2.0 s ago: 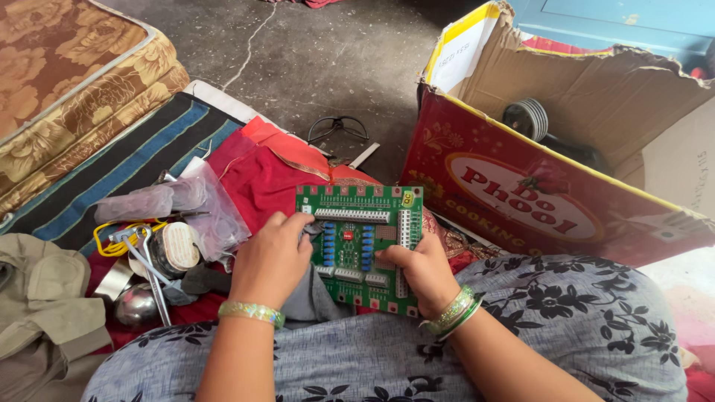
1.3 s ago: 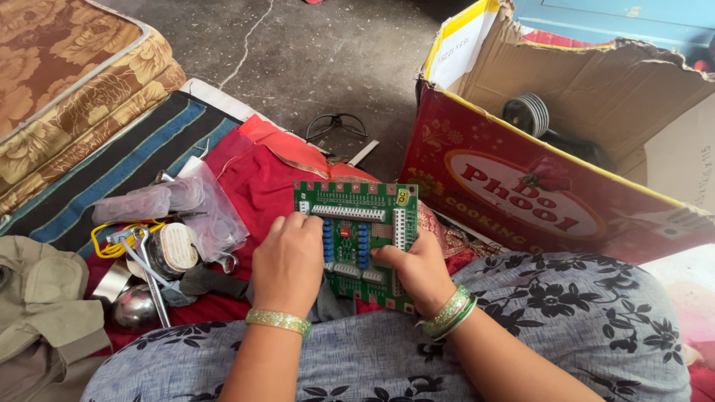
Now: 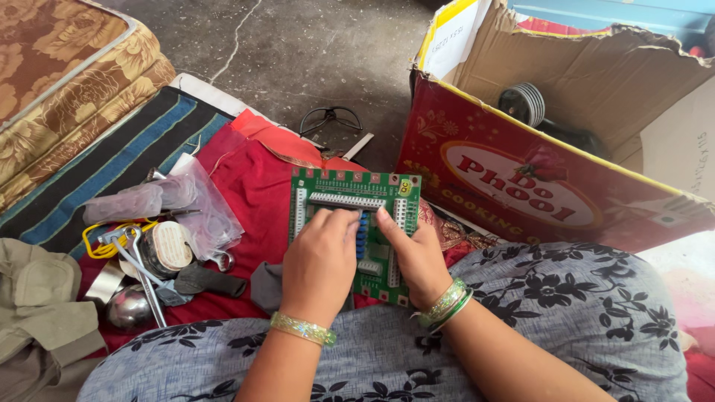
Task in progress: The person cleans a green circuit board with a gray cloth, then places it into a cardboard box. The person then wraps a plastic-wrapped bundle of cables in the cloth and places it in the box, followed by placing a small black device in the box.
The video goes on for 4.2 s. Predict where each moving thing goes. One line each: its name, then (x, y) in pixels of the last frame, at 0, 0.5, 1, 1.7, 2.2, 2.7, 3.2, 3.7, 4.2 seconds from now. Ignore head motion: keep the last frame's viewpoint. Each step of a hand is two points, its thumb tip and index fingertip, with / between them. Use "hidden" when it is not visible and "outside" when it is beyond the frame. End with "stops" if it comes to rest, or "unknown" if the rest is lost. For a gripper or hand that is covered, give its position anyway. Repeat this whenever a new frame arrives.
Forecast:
green circuit board with blue components and white terminals: (356, 233) (355, 232) (378, 219) (383, 204) (395, 194) (394, 199) (387, 206) (395, 201) (400, 199)
gray cloth: (268, 287) (274, 289) (294, 286) (292, 284) (276, 283) (339, 285) (288, 285) (292, 286) (299, 284)
left hand: (358, 224)/(356, 217) (370, 224)/(361, 229) (384, 252)/(385, 252) (386, 267)/(388, 269) (358, 231)/(358, 220) (327, 217)/(329, 203) (379, 234)/(379, 224) (388, 245)/(387, 233) (394, 249)/(389, 231)
right hand: (384, 213)/(369, 215) (405, 202)/(372, 223) (437, 197)/(399, 202) (456, 189)/(411, 187) (474, 185)/(431, 177) (470, 182)/(425, 174) (456, 187)/(409, 186) (467, 184)/(421, 180) (473, 190)/(427, 183)

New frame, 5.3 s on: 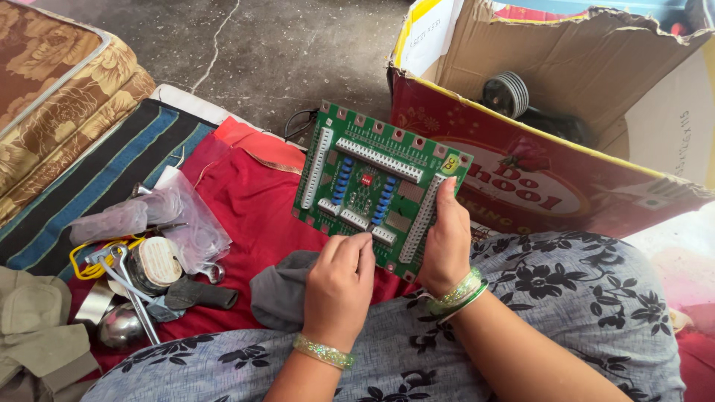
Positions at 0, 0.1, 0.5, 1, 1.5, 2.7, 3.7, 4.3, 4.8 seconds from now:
green circuit board with blue components and white terminals: (379, 190) (381, 188) (377, 196) (384, 191) (365, 202) (369, 205) (373, 201) (390, 187) (372, 203)
gray cloth: (279, 293) (280, 291) (280, 294) (265, 297) (277, 295) (322, 294) (265, 296) (269, 288) (326, 287)
left hand: (370, 246)/(368, 237) (369, 245)/(369, 235) (367, 251)/(367, 245) (344, 243)/(345, 227) (369, 258)/(371, 242) (301, 238)/(307, 221) (333, 235)/(337, 219) (324, 245)/(328, 240) (300, 216)/(295, 201)
right hand: (454, 180)/(407, 177) (453, 180)/(406, 175) (440, 188)/(399, 185) (460, 180)/(414, 172) (426, 195)/(390, 199) (444, 184)/(399, 180) (449, 184)/(405, 182) (474, 174)/(426, 166) (452, 182)/(402, 181)

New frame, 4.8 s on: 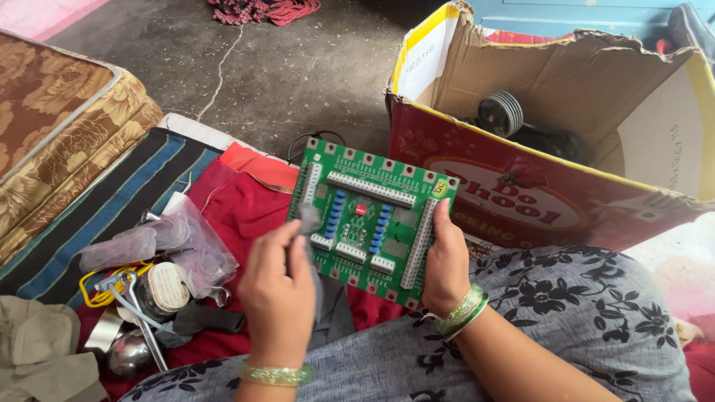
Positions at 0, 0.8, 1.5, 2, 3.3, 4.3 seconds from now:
green circuit board with blue components and white terminals: (370, 222) (375, 227) (379, 215) (379, 210) (360, 233) (347, 297)
gray cloth: (326, 307) (279, 313) (276, 310) (340, 303) (285, 308) (257, 321)
left hand: (300, 238)/(294, 223) (342, 265)/(342, 242) (345, 264)/(343, 230) (323, 256)/(325, 227) (232, 253)/(223, 236) (339, 266)/(351, 254)
right hand: (446, 200)/(398, 200) (451, 205)/(407, 201) (459, 200)/(418, 192) (457, 198)/(418, 189) (437, 202)/(394, 205) (371, 250)/(354, 284)

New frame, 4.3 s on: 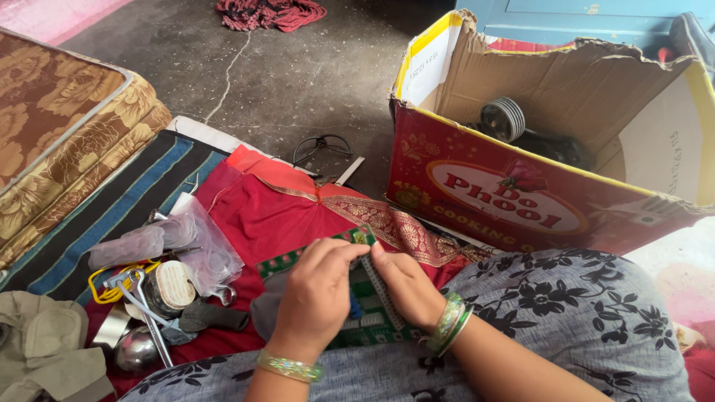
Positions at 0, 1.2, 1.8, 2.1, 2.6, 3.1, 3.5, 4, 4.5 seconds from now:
green circuit board with blue components and white terminals: (353, 293) (360, 221) (363, 214) (369, 207) (364, 194) (381, 217) (387, 213) (388, 203) (354, 236)
gray cloth: (268, 310) (322, 270) (331, 252) (255, 265) (247, 285) (287, 303) (309, 294) (348, 281) (301, 335)
left hand: (347, 260)/(358, 249) (319, 211)/(310, 197) (352, 207)/(349, 197) (370, 215)/(371, 205) (376, 202)/(370, 199) (401, 272)/(398, 269) (367, 263)/(367, 253) (299, 242)/(304, 229) (278, 240)/(281, 225)
right hand: (377, 247)/(360, 280) (394, 218)/(384, 220) (391, 218)/(386, 235) (403, 213)/(386, 238) (410, 200)/(372, 212) (424, 188)/(375, 194) (451, 185)/(395, 183) (470, 180)/(414, 173) (418, 200)/(380, 212)

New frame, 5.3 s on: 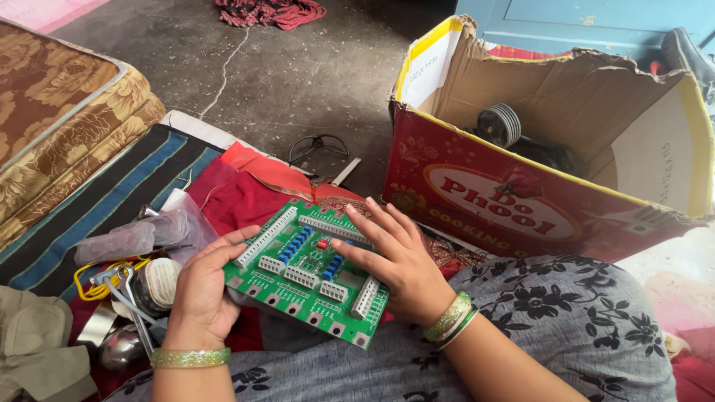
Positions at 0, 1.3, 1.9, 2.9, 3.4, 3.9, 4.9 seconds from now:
green circuit board with blue components and white terminals: (318, 268) (368, 211) (321, 238) (360, 240) (348, 254) (421, 195) (597, 129)
gray cloth: (293, 333) (316, 301) (390, 219) (339, 187) (297, 234) (362, 207) hidden
left hand: (239, 245)/(256, 229) (280, 250)/(269, 222) (396, 247)/(372, 200) (346, 249)/(331, 208) (303, 230)/(285, 199) (341, 253)/(338, 229) (508, 143)/(530, 94)
right hand: (353, 287)/(334, 245) (396, 214)/(383, 215) (421, 223)/(379, 231) (410, 218)/(368, 239) (405, 228)/(364, 232) (492, 191)/(443, 181) (681, 150)/(635, 128)

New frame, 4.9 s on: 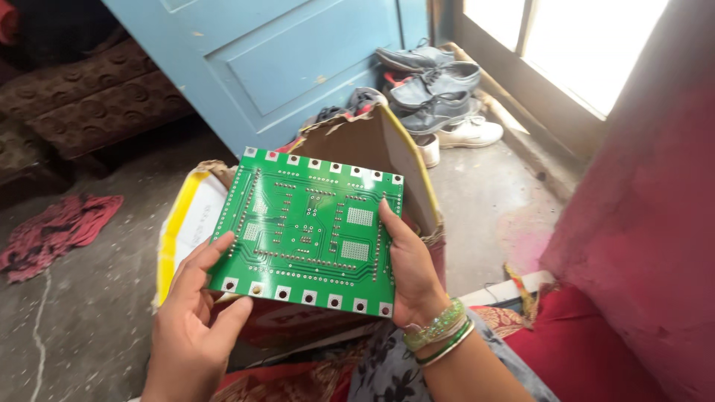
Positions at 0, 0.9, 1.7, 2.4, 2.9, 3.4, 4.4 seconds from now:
green circuit board with blue components and white terminals: (308, 231) (302, 226) (378, 268) (375, 278) (373, 266) (303, 239) (294, 246)
left hand: (241, 306)/(231, 245) (266, 219)/(259, 220) (345, 231)/(347, 239) (352, 250)/(335, 240) (363, 259)/(350, 227) (291, 224)/(277, 209) (285, 227)/(278, 219)
right hand: (381, 201)/(339, 205) (437, 182)/(424, 181) (478, 194)/(459, 177) (468, 200)/(444, 183) (466, 200)/(439, 182) (467, 197)/(439, 180) (472, 204)/(440, 187)

